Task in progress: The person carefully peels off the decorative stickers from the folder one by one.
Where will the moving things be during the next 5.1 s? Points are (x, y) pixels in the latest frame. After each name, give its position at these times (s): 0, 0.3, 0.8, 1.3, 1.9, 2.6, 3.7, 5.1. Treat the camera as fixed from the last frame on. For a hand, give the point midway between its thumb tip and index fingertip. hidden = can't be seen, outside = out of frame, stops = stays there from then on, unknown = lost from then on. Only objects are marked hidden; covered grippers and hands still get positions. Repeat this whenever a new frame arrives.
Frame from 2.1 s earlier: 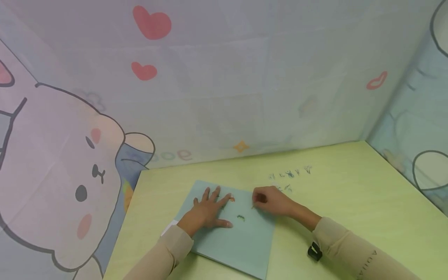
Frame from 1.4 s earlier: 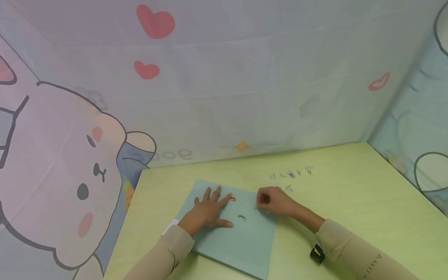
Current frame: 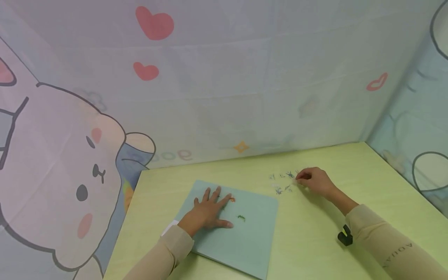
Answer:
right hand: (290, 178) (292, 181) (294, 183) (294, 180) (282, 180) (256, 184) (236, 198) (233, 201)

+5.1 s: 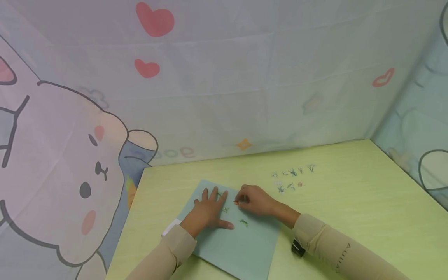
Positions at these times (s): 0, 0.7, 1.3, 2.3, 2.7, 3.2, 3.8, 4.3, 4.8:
red-orange flower sticker: (237, 203) (237, 204) (236, 203) (250, 196) (272, 188) (292, 181) (304, 179) (310, 183) (310, 186)
right hand: (235, 199) (235, 199) (235, 197) (246, 192) (266, 184) (286, 176) (297, 174) (303, 180) (303, 181)

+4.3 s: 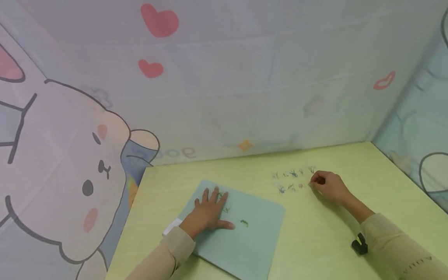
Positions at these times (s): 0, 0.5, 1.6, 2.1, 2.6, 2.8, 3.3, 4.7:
right hand: (304, 181) (304, 182) (306, 182) (306, 181) (308, 182) (307, 182) (307, 182) (301, 171)

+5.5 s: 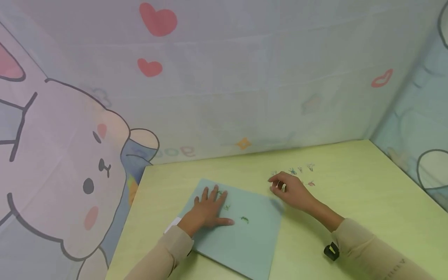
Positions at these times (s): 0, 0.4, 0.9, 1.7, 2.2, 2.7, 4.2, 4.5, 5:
curved green leaf sticker: (245, 219) (245, 219) (245, 219) (245, 220) (246, 219) (246, 219) (245, 219) (246, 219) (253, 215)
right hand: (265, 182) (252, 196) (244, 211) (243, 217) (243, 216) (243, 216) (243, 212) (243, 212) (251, 210)

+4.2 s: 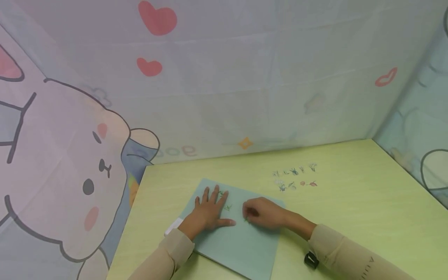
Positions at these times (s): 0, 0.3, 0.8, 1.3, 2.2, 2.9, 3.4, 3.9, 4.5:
curved green leaf sticker: (246, 219) (247, 220) (254, 215) (264, 207) (299, 180) (321, 174) (323, 182) stops
right hand: (244, 213) (244, 213) (252, 211) (261, 202) (294, 177) (316, 173) (318, 178) (318, 176) (293, 177)

